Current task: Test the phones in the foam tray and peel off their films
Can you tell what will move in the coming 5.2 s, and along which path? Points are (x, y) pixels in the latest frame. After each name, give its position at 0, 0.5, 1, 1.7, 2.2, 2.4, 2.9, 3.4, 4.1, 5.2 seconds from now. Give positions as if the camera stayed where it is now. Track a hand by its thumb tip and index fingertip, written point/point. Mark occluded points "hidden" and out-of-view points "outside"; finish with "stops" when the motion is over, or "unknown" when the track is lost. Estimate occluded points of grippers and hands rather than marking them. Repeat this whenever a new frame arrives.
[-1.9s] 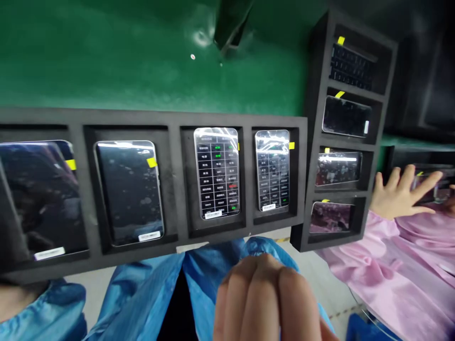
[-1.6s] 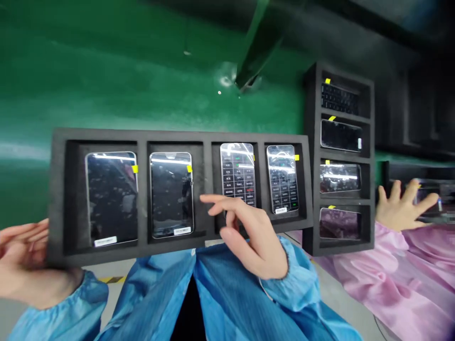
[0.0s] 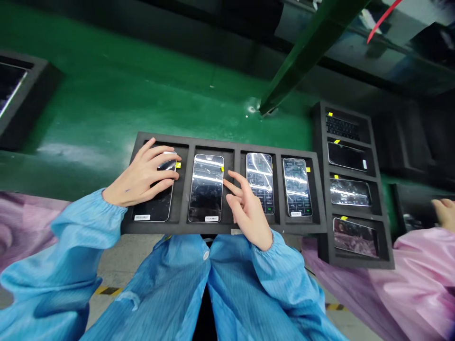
left hand: (170, 180)/(178, 180) (111, 180)/(134, 157) (119, 228)/(148, 209) (117, 191)/(146, 163) (135, 201)/(158, 191) (113, 224)/(146, 215) (129, 184)/(151, 157) (144, 179)/(159, 161) (138, 179)/(153, 157) (153, 171)/(159, 148)
right hand: (229, 195)/(227, 172) (240, 198)/(232, 182) (213, 221)/(207, 211) (228, 187)/(226, 170) (214, 197)/(213, 188) (219, 204)/(218, 209) (215, 178)/(212, 172) (210, 182)/(209, 166) (213, 179)/(214, 164) (210, 175)/(210, 158)

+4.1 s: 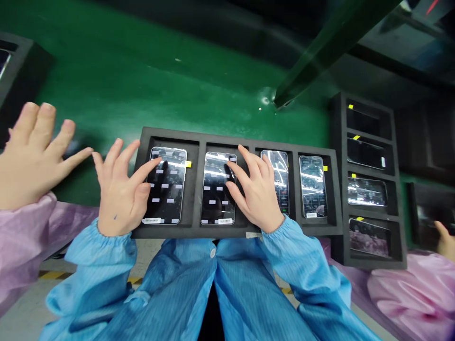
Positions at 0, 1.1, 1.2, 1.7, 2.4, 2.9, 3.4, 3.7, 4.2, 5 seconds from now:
left hand: (148, 184)/(162, 157) (163, 173)/(169, 147) (162, 173)/(167, 145) (169, 176)/(174, 147) (162, 190)/(174, 169) (141, 191)/(154, 169) (132, 213)/(155, 187) (150, 208)/(169, 186) (165, 216)/(177, 184) (153, 235)/(170, 203)
right hand: (228, 182)/(228, 164) (224, 177)/(223, 157) (224, 177)/(223, 158) (234, 177)/(233, 160) (223, 190)/(217, 175) (224, 196)/(217, 186) (217, 204)/(211, 191) (229, 201)/(222, 191) (242, 200)/(232, 193) (229, 213)/(219, 204)

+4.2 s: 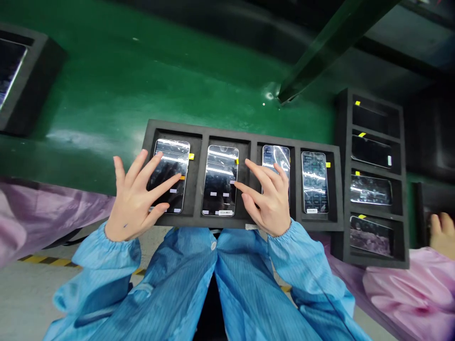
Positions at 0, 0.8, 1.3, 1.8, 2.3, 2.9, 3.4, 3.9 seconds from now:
left hand: (168, 203)/(181, 175) (156, 221)/(173, 192) (135, 225)/(153, 192) (156, 207)/(139, 159) (156, 218)/(159, 182) (152, 251)/(175, 212) (158, 245)/(182, 211) (90, 226)/(133, 172)
right hand: (243, 192)/(233, 185) (229, 204)/(220, 196) (220, 215)/(210, 208) (223, 218)/(214, 215) (228, 219)/(218, 214) (245, 223)/(233, 218) (243, 221)/(231, 215) (185, 228)/(182, 208)

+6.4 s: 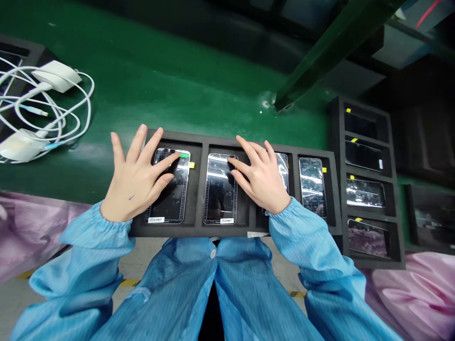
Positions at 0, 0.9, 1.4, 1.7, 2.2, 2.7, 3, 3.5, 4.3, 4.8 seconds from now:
left hand: (172, 172)/(181, 155) (156, 169)/(165, 152) (159, 171)/(165, 153) (161, 175)/(165, 159) (157, 184)/(160, 167) (155, 206)/(155, 184) (154, 218)/(154, 195) (148, 245)/(149, 211) (121, 237)/(147, 224) (169, 185)/(180, 163)
right hand: (233, 171)/(229, 162) (213, 170)/(210, 161) (212, 170)/(211, 162) (211, 172)/(209, 163) (208, 183)/(211, 175) (206, 199)/(210, 189) (205, 209)/(210, 198) (203, 226)/(209, 214) (206, 231)/(207, 223) (248, 178)/(242, 167)

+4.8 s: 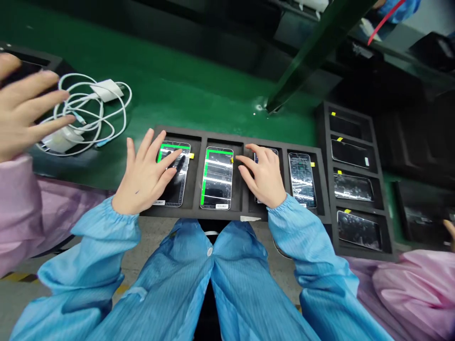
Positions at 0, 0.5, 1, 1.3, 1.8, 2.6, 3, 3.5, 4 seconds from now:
left hand: (171, 168)/(182, 151) (183, 163)/(190, 146) (184, 168)/(190, 154) (184, 175)/(189, 161) (184, 184)/(186, 166) (183, 190)/(185, 172) (181, 200)/(185, 181) (175, 214)/(187, 190) (163, 226)/(181, 203)
right hand: (241, 166)/(236, 158) (233, 166)/(230, 157) (232, 169)/(229, 163) (232, 174)/(229, 167) (232, 173)/(230, 165) (228, 185)/(228, 177) (229, 196)/(228, 191) (231, 207)/(228, 204) (235, 212)/(228, 212)

